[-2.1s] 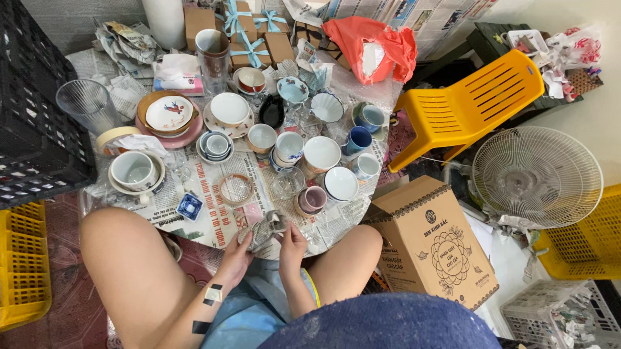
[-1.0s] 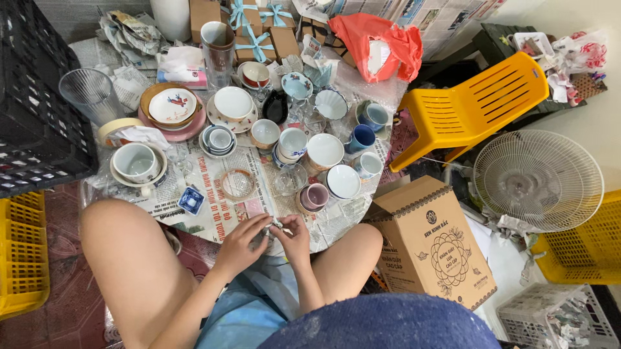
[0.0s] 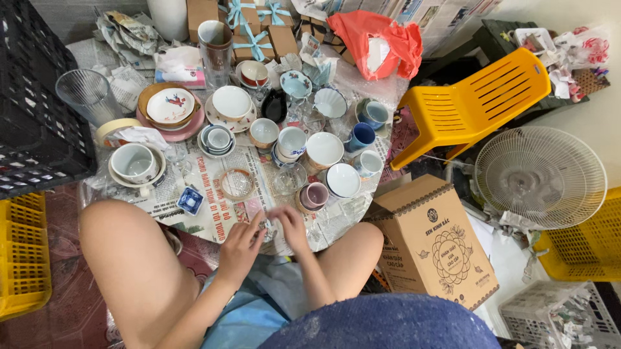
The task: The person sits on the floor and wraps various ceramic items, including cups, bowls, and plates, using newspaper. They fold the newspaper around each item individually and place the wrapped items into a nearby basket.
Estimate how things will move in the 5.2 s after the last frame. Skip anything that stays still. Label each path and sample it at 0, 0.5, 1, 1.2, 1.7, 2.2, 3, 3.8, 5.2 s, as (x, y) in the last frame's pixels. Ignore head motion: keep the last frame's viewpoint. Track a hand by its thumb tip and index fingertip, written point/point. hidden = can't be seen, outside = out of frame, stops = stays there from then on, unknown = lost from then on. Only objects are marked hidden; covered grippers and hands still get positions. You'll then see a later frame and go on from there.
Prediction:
thin masking tape roll with orange core: (237, 184) (237, 184) (244, 189) (244, 191) (241, 203) (230, 203) hidden (223, 193) (223, 193)
left hand: (264, 230)/(261, 210) (271, 231)/(262, 213) (247, 202)/(239, 192) (247, 200)/(242, 190) (253, 209)/(251, 190) (237, 200)/(238, 192) (216, 196)/(214, 187) (268, 241)/(266, 225) (259, 235)/(258, 219)
right hand: (277, 213)/(271, 212) (253, 196)/(256, 194) (257, 186)/(257, 187) (257, 193)/(261, 189) (256, 195)/(268, 191) (243, 196)/(251, 190) (273, 239)/(273, 232) (277, 224)/(291, 202) (269, 235)/(280, 216)

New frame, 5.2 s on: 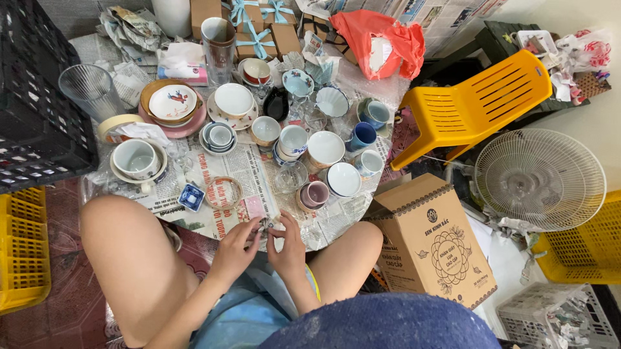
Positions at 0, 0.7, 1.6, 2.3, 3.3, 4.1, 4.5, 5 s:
small newspaper-wrapped item: (265, 227) (270, 226) (266, 226) (260, 227) (239, 223) (246, 232) (251, 224) (251, 224)
thin masking tape roll with orange core: (223, 192) (223, 192) (223, 192) (223, 192) (223, 192) (223, 192) (229, 178) (247, 216)
left hand: (260, 234)/(259, 218) (261, 229)/(264, 223) (261, 229)/(258, 225) (261, 228)/(256, 214) (241, 220)/(240, 215) (253, 231)/(248, 224) (234, 216)/(222, 204) (265, 239)/(255, 213)
right hand: (270, 235)/(281, 216) (279, 227)/(282, 225) (265, 230)/(272, 225) (268, 225)/(281, 226) (269, 227)/(266, 221) (252, 202)/(254, 197) (238, 194)/(238, 185) (261, 223)/(262, 207)

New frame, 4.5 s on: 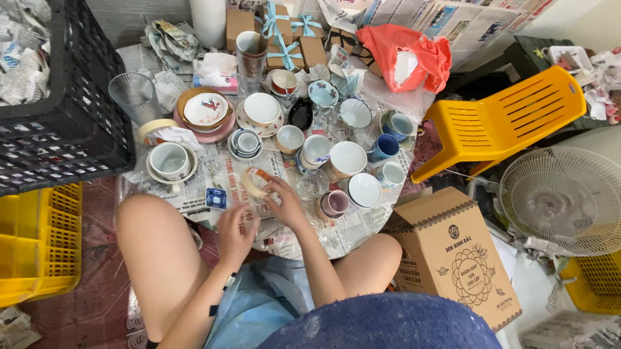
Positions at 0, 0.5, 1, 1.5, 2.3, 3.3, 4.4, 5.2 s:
small newspaper-wrapped item: (269, 238) (269, 238) (269, 238) (269, 238) (269, 238) (269, 238) (280, 228) (268, 238)
thin masking tape roll with orange core: (257, 183) (272, 222) (285, 252) (279, 256) (264, 276) hidden (251, 191) (251, 191)
left hand: (259, 220)/(249, 208) (288, 245)/(279, 219) (289, 278)/(278, 267) (289, 258)/(294, 246) (288, 264)/(286, 269) (261, 197)/(261, 198) (276, 241)/(269, 208) (272, 241)/(270, 233)
right hand: (264, 200)/(264, 191) (285, 229)/(286, 214) (314, 210)/(313, 212) (314, 224)/(314, 224) (307, 253)/(312, 238) (309, 226)/(315, 228) (302, 238)/(297, 237) (288, 221)/(301, 228)

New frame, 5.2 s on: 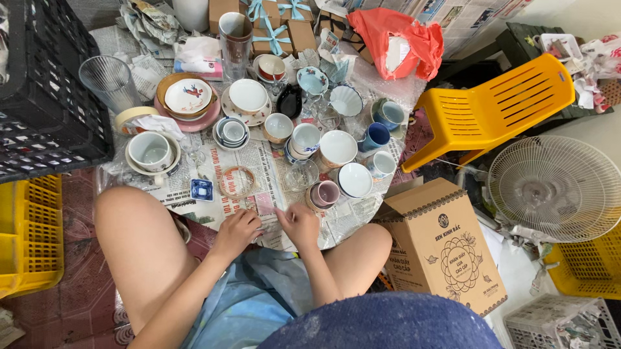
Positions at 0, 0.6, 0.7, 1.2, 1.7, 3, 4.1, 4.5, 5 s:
small newspaper-wrapped item: (255, 231) (254, 226) (254, 227) (252, 230) (252, 229) (257, 229) (281, 219) (270, 216) (265, 213)
left hand: (260, 233)/(257, 225) (264, 226)/(255, 211) (264, 227)/(257, 214) (263, 228)/(257, 225) (262, 227)/(257, 226) (262, 224)/(265, 213) (272, 228)/(268, 198) (264, 224)/(264, 201) (257, 225)/(259, 208)
right hand: (275, 212)/(290, 219) (261, 219)/(268, 214) (260, 220)/(267, 215) (262, 227)/(274, 217) (276, 230)/(276, 220) (268, 237)/(269, 218) (293, 219)/(294, 206) (278, 223)/(276, 209) (268, 217)/(275, 207)

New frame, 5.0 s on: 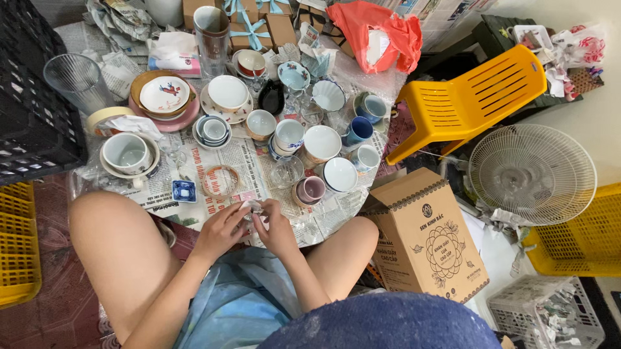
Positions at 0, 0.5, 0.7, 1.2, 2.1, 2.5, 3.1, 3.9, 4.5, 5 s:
small newspaper-wrapped item: (251, 211) (247, 217) (243, 220) (246, 213) (258, 219) (252, 221) (257, 192) (292, 188) (244, 187) (289, 153)
left hand: (244, 224)/(245, 207) (248, 231)/(242, 204) (245, 232)/(242, 203) (240, 223)/(238, 200) (234, 215)/(246, 210) (221, 212)/(236, 213) (234, 194)/(227, 178) (242, 205)/(230, 180) (238, 209)/(232, 180) (240, 197)/(229, 175)
right hand: (255, 216)/(261, 205) (253, 215)/(255, 208) (255, 214)/(251, 208) (254, 215)/(252, 199) (284, 207)/(271, 200) (254, 228)/(261, 210) (263, 196)/(269, 189) (280, 191)/(291, 177) (239, 190)/(245, 171) (307, 164)/(314, 149)

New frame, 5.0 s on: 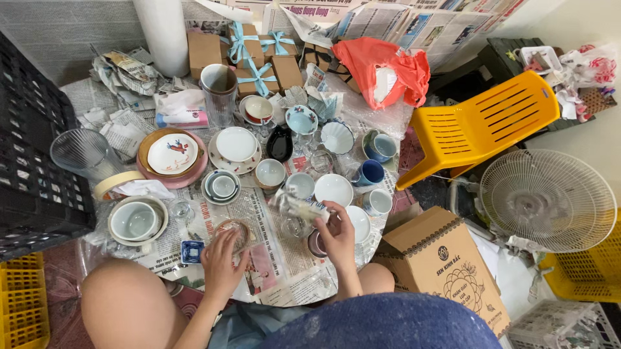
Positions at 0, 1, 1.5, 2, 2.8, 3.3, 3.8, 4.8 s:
small newspaper-wrapped item: (299, 208) (363, 154) (359, 152) (357, 159) stops
thin masking tape roll with orange core: (231, 236) (231, 236) (231, 236) (231, 236) (262, 246) stops
small clear stemmed glass: (181, 210) (181, 210) (181, 210) (178, 209) (238, 251) (251, 262) hidden hidden
crumpled newspaper piece: hidden hidden hidden hidden hidden hidden outside (390, 322)
left hand: (247, 253)/(236, 231) (339, 194)/(338, 181) (303, 200)/(299, 184) (188, 217)/(179, 209) (243, 261)/(232, 237) (267, 273)/(249, 244) (392, 333)/(391, 331) (365, 323)/(368, 300)
right hand: (318, 220)/(325, 204) (357, 152)/(366, 144) (350, 155)/(363, 144) (256, 225)/(249, 204) (256, 270)/(262, 266) (282, 280)/(284, 262) outside (409, 330)/(406, 318)

